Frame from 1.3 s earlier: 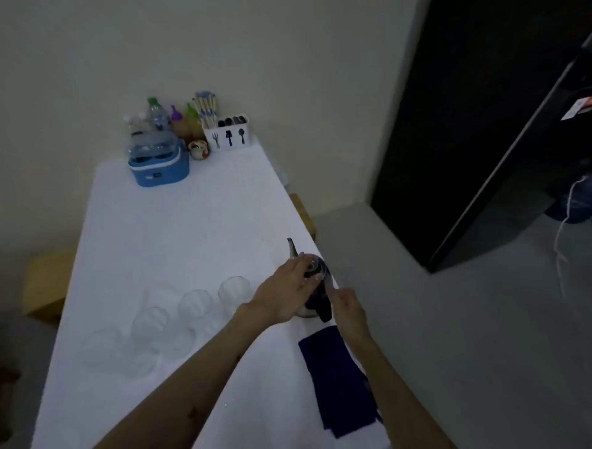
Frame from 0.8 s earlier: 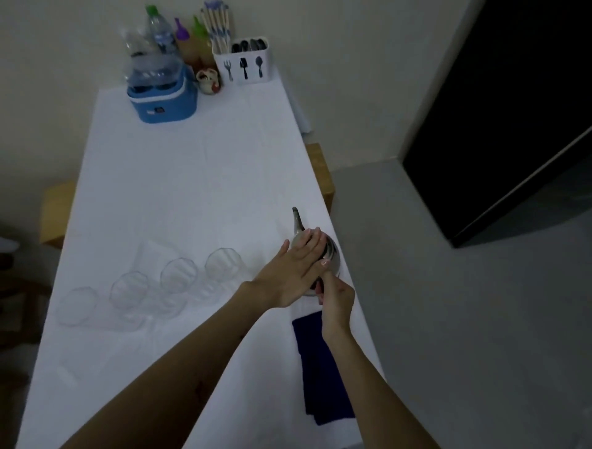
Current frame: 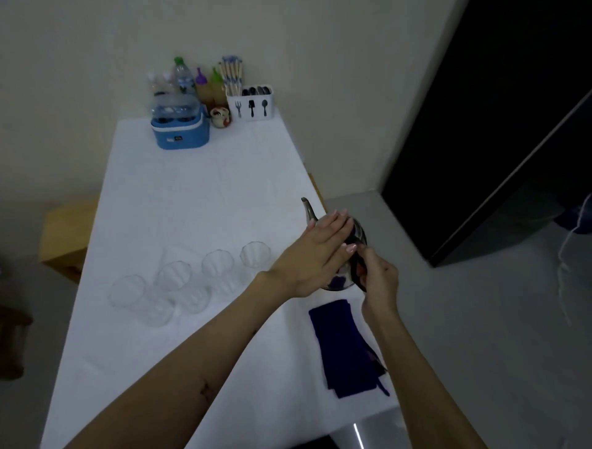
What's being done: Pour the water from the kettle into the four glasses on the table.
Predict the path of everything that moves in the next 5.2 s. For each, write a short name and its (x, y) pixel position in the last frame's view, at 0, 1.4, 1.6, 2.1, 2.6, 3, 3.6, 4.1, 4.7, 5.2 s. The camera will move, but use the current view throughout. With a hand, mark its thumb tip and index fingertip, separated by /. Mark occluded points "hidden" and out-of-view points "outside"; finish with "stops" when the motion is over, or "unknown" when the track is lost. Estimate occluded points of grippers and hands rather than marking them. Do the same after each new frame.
stainless steel kettle with black handle: (339, 256) (145, 366) (147, 363) (139, 368) (145, 362) (145, 355) (147, 353) (147, 355) (140, 356) (135, 357)
left hand: (349, 245)/(349, 218) (133, 337)/(142, 293) (132, 334)/(141, 290) (128, 332)/(135, 287) (129, 327)/(136, 284) (128, 320)/(134, 280) (129, 322)/(135, 282) (129, 322)/(135, 284) (126, 323)/(133, 283) (135, 330)/(151, 287)
right hand: (355, 245)/(349, 251) (151, 313)/(175, 334) (147, 312)/(173, 331) (136, 311)/(163, 331) (141, 304)/(164, 326) (140, 299)/(160, 320) (140, 300)/(161, 320) (139, 302)/(162, 319) (138, 299)/(164, 321) (165, 316)/(166, 324)

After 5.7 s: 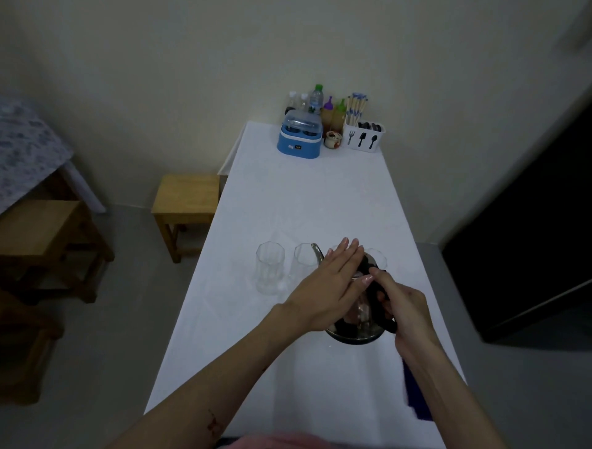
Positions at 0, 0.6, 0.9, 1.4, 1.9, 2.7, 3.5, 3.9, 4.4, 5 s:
stainless steel kettle with black handle: (356, 302) (379, 297) (384, 296) (382, 295) (378, 295) (376, 297) (371, 297) (363, 304) (369, 298) (412, 300)
left hand: (367, 276)/(360, 246) (375, 269)/(361, 240) (378, 267)/(362, 239) (373, 265)/(357, 239) (370, 266)/(355, 240) (368, 268)/(354, 242) (365, 268)/(353, 241) (366, 272)/(357, 245) (393, 278)/(385, 248) (412, 275)/(399, 246)
right hand: (369, 270)/(367, 291) (377, 254)/(379, 278) (380, 251)/(383, 276) (374, 251)/(378, 274) (371, 252)/(374, 275) (371, 255)/(372, 277) (369, 254)/(370, 277) (375, 256)/(370, 287) (396, 274)/(383, 292) (415, 261)/(416, 287)

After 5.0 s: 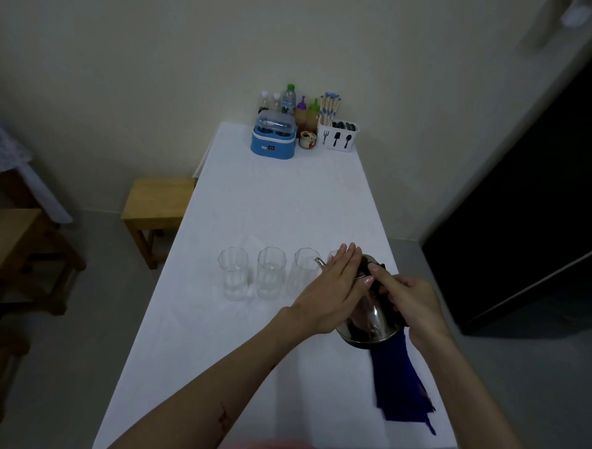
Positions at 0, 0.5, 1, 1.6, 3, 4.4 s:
stainless steel kettle with black handle: (368, 304) (377, 295) (375, 291) (373, 289) (369, 293) (364, 303)
left hand: (367, 278)/(357, 248) (368, 270)/(354, 242) (365, 266)/(351, 238) (362, 264)/(348, 237) (356, 267)/(345, 241) (375, 277)/(371, 251)
right hand: (370, 264)/(373, 290) (370, 256)/(377, 279) (368, 253)/(374, 275) (366, 251)/(373, 274) (362, 254)/(368, 276) (386, 269)/(378, 294)

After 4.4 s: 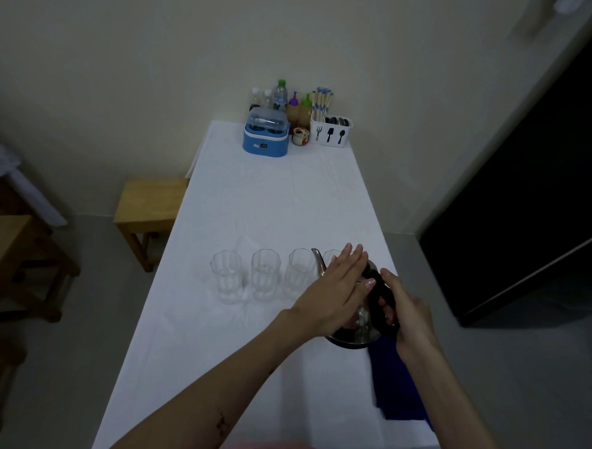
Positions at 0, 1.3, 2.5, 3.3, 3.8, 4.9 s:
stainless steel kettle with black handle: (359, 305) (413, 294) (411, 288) (409, 287) stops
left hand: (370, 279)/(365, 251) (402, 270)/(386, 242) (394, 264)/(379, 239) (391, 263)/(377, 238) (389, 263)/(376, 238) (386, 263)/(373, 239)
right hand: (381, 270)/(373, 295) (408, 248)/(411, 274) (401, 241)/(404, 268) (398, 239)/(402, 266) stops

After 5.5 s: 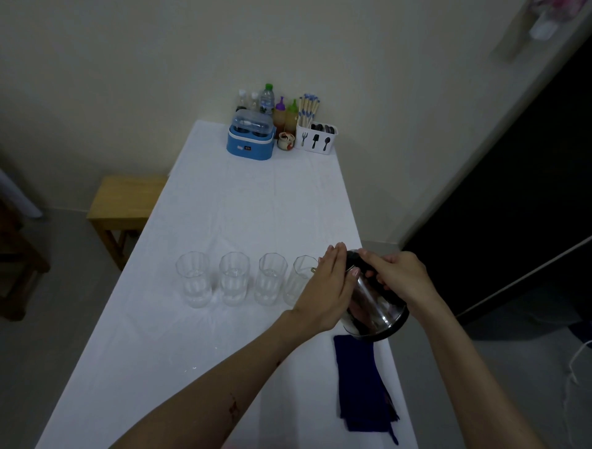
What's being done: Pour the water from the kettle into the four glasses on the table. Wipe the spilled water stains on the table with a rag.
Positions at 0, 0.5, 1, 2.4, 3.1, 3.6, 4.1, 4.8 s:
stainless steel kettle with black handle: (370, 295) (370, 295) (369, 301) (362, 288) (356, 287) stops
dark blue rag: (363, 383) (363, 383) (363, 383) (363, 383) (362, 378) (327, 393) (311, 355) (314, 352)
left hand: (352, 271)/(341, 246) (354, 271)/(342, 245) (357, 275)/(346, 250) (378, 287)/(377, 266) (334, 351)/(327, 323) (266, 411)/(263, 380) (250, 426)/(247, 390) (252, 425)/(244, 391)
right hand: (361, 248)/(365, 275) (362, 247)/(365, 275) (366, 254)/(367, 281) (385, 291)/(377, 293) (336, 370)/(352, 353) (315, 394)/(318, 361) (298, 347)/(302, 324) (302, 345)/(307, 325)

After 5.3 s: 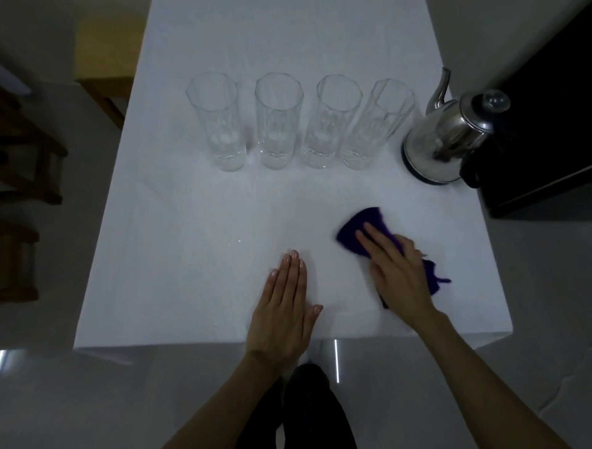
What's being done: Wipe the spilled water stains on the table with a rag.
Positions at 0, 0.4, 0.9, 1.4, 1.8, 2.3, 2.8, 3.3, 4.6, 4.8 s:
dark blue rag: (387, 256) (322, 220) (376, 261) (287, 217) (238, 233) (204, 251) (207, 225) (271, 234) (186, 234) (205, 222)
left hand: (315, 299)/(296, 263) (241, 279)/(220, 246) (159, 270)/(130, 247) (157, 270)/(131, 248) (159, 269)/(131, 246) (155, 269)/(128, 245) stops
right hand: (376, 258)/(361, 232) (305, 218)/(301, 195) (369, 251)/(374, 223) (287, 210)/(299, 180) (249, 237)/(228, 221) (216, 262)/(196, 245) (211, 224)/(201, 204) (280, 229)/(268, 206) (198, 237)/(185, 220) (229, 214)/(220, 192)

